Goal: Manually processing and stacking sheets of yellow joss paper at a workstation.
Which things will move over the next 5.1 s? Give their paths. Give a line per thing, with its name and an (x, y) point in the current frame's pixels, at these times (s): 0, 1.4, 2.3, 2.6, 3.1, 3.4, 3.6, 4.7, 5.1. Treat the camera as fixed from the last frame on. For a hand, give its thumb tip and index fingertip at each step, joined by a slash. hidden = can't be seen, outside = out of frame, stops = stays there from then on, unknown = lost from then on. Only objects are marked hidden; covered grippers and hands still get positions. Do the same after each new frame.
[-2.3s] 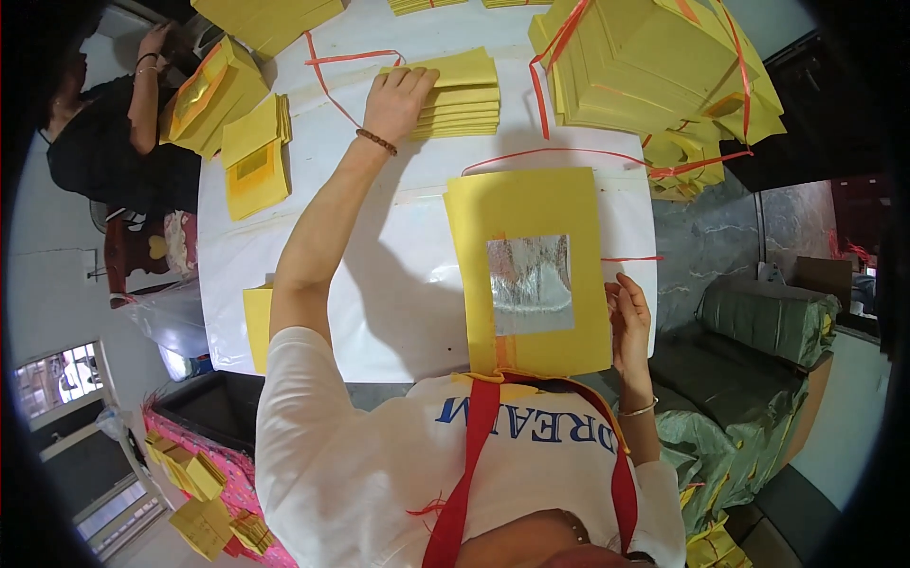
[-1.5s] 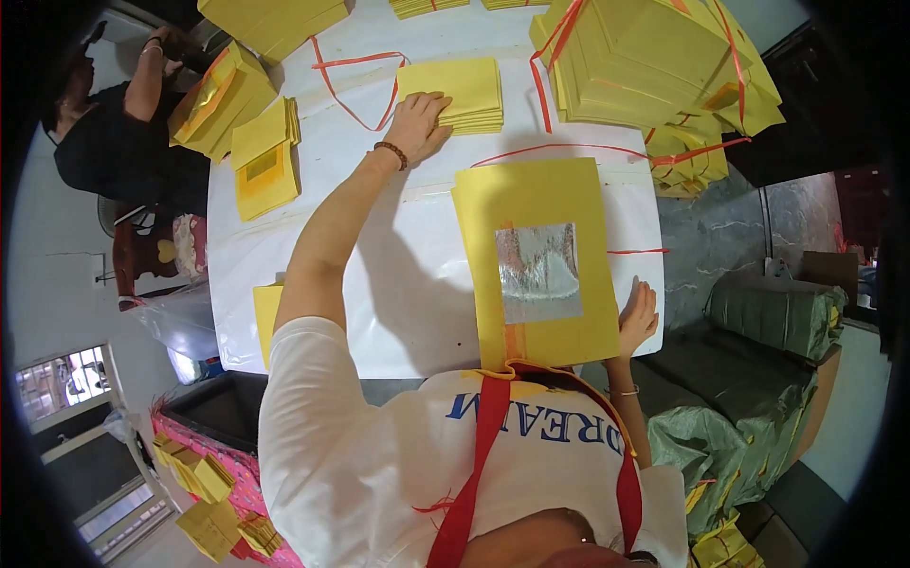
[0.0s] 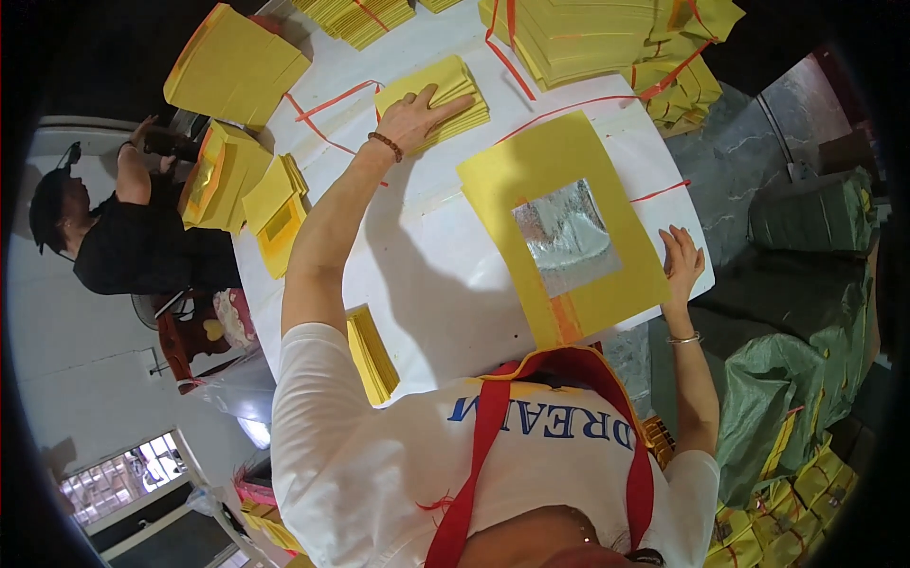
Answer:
left hand: (439, 120)/(464, 97) (445, 132)/(463, 96) (520, 270)/(522, 237) (558, 355)/(561, 309) (547, 332)/(551, 306) (536, 321)/(534, 312) (542, 331)/(542, 322) (560, 340)/(574, 313) (545, 316)/(557, 295)
right hand: (649, 254)/(663, 235) (647, 253)/(660, 234) (644, 247)/(657, 227) (673, 234)/(669, 214) (634, 299)/(621, 268) (638, 296)/(629, 259) (637, 291)/(626, 261) (638, 264)/(625, 237) (642, 270)/(628, 243)

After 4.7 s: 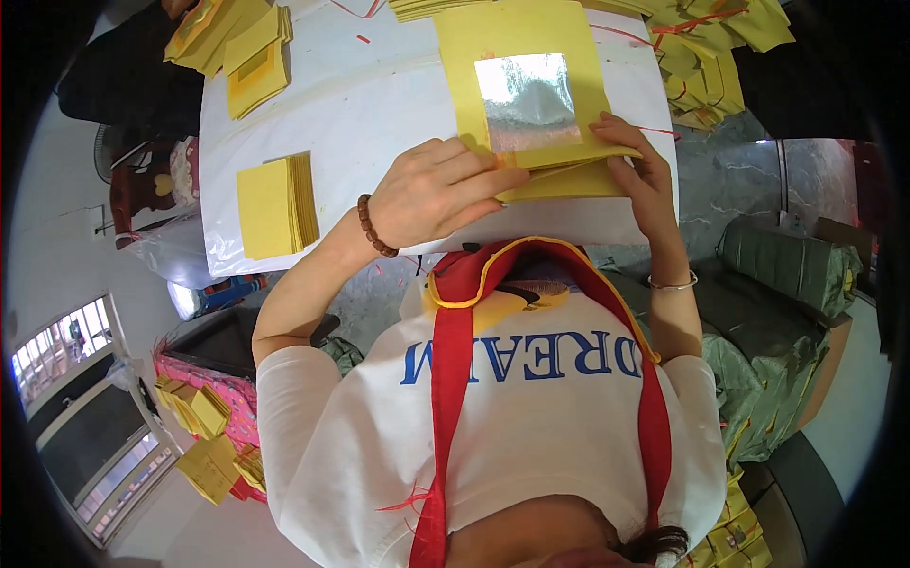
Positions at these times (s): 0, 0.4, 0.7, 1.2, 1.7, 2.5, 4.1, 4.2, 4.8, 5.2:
batch of yellow joss sheets with silver foil: (528, 101) (526, 98) (528, 95) (530, 93) (542, 159) (544, 135) (535, 120) stops
left hand: (496, 202)/(519, 173) (486, 167)/(506, 149) (488, 180)/(517, 150) (479, 149)/(499, 134) (482, 205)/(496, 186) (485, 152)/(486, 149) (561, 165)/(595, 113) (561, 169)/(594, 116) (553, 179)/(576, 122) (551, 177)/(576, 143)
right hand: (605, 164)/(597, 131) (607, 169)/(598, 134) (603, 157)/(598, 134) (600, 146)/(589, 109) (598, 209)/(586, 187) (601, 190)/(595, 156) (599, 142)/(596, 120) (598, 143)/(597, 121) (578, 217)/(575, 173) (636, 186)/(619, 145)

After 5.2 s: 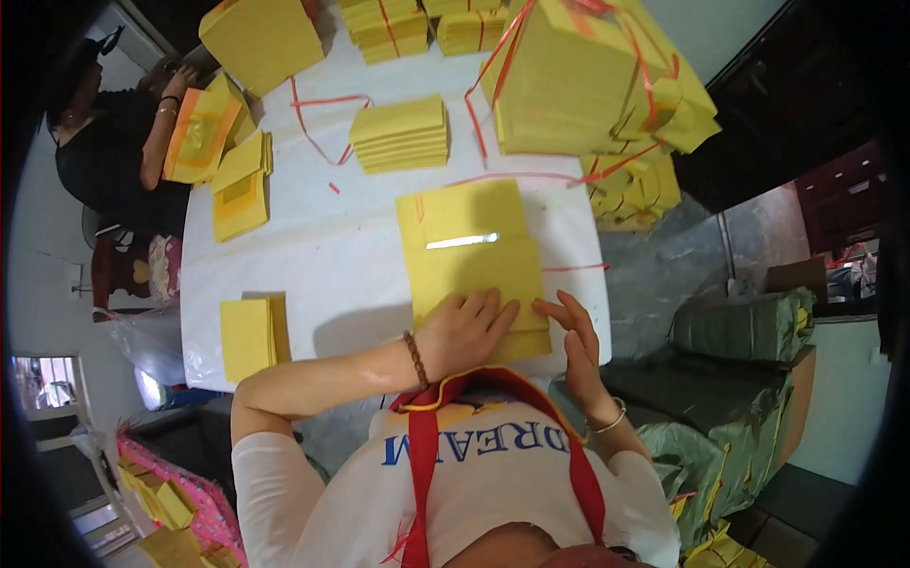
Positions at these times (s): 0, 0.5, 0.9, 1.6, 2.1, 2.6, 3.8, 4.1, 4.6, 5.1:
stack of folded yellow joss paper: (400, 135) (400, 135) (400, 135) (403, 139) (404, 138) (444, 93) (445, 94) (431, 86) stops
batch of yellow joss sheets with silver foil: (475, 287) (411, 148) (395, 115) (397, 122) (399, 124) (439, 80) (443, 83) (426, 74) stops
left hand: (489, 333)/(509, 303) (378, 192)/(397, 149) (391, 132)/(405, 113) (409, 141)/(411, 126) (378, 136)/(369, 144) (420, 89)/(392, 99) (388, 85)/(379, 87) (405, 84)/(385, 81) (409, 75)/(381, 80) (378, 128)/(374, 129)
right hand: (559, 334)/(545, 299) (600, 283)/(585, 268) (575, 282)/(566, 272) (439, 126)/(449, 139) (437, 139)/(444, 138) (478, 92)/(484, 95) (479, 98)/(484, 106) (472, 90)/(467, 100) (470, 84)/(488, 96) (509, 150)/(498, 148)

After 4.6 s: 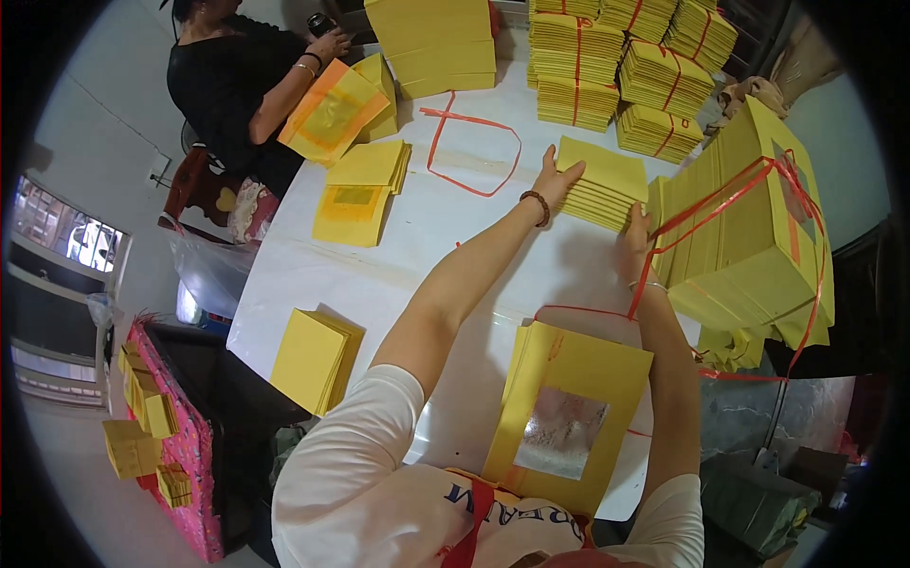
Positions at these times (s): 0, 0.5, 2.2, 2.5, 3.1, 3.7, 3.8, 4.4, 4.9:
left hand: (586, 163)/(552, 147) (533, 208)/(526, 201) (460, 346)/(471, 338) (458, 358)/(468, 347) (463, 388)/(486, 378) (468, 422)/(478, 411) (456, 418)/(466, 408) (502, 401)/(513, 386) (520, 422)/(531, 406)
right hand: (640, 200)/(647, 213) (651, 300)/(638, 286) unknown

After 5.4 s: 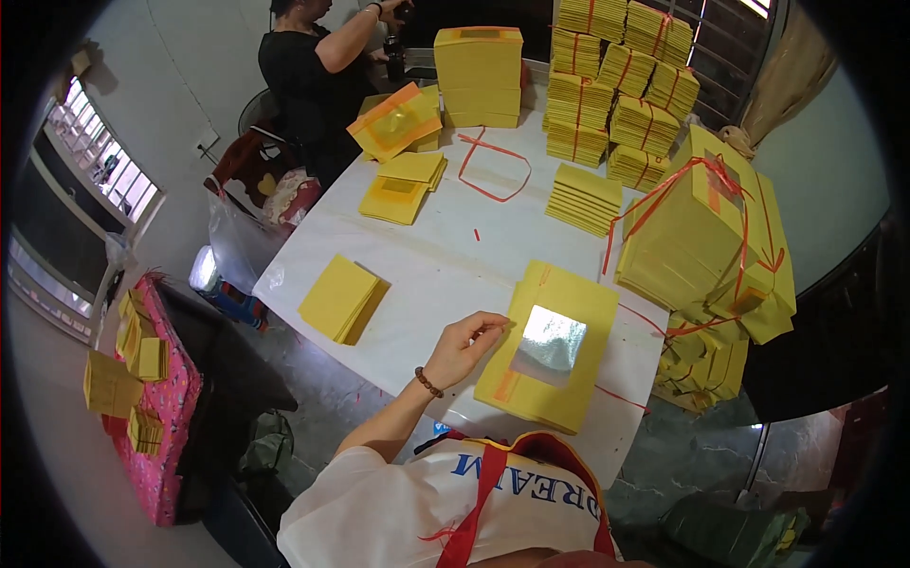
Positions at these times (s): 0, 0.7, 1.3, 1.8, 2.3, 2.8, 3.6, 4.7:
left hand: (496, 331)/(503, 321) (515, 349)/(522, 338) (488, 346)/(496, 335) (484, 349)/(494, 338) (488, 362)/(497, 352) (484, 378)/(493, 360) (494, 378)/(497, 374) (490, 368)/(488, 370)
right hand: (568, 437)/(565, 440) (566, 465)/(563, 467) (625, 383)/(619, 376) (591, 384)/(590, 373) (583, 398)/(584, 381) (572, 388)/(572, 375) (616, 387)/(581, 373) (580, 399)/(582, 371)

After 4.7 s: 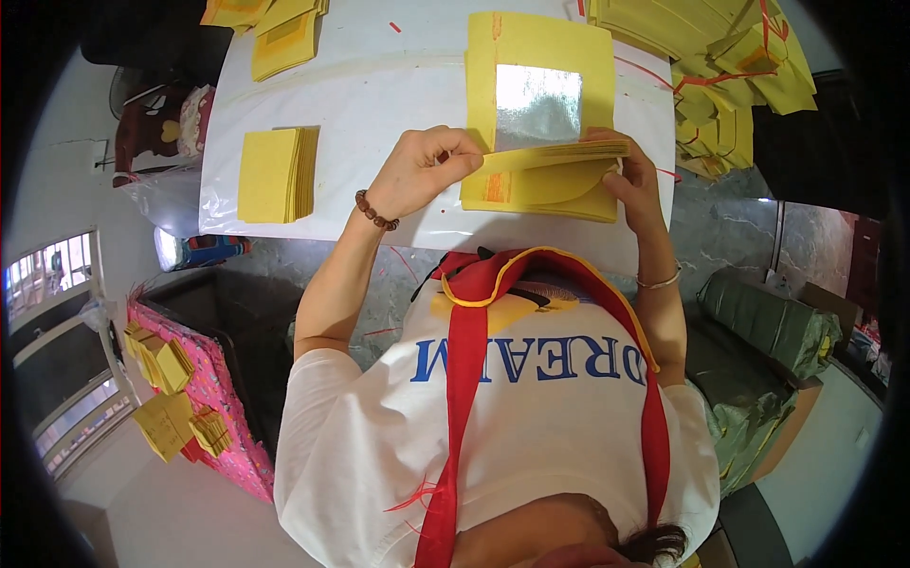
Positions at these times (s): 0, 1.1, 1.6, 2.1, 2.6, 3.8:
batch of yellow joss sheets with silver foil: (540, 108) (542, 100) (540, 165) (536, 172) (534, 133) (535, 133)
left hand: (470, 164)/(469, 168) (478, 136)/(495, 114) (480, 203)/(487, 183) (480, 208)/(488, 187) (472, 153)/(468, 120) (473, 147)/(465, 109)
right hand: (602, 174)/(592, 137) (610, 151)/(608, 125) (599, 224)/(598, 200) (587, 220)/(572, 183) (589, 167)/(594, 126) (587, 163)/(590, 130)

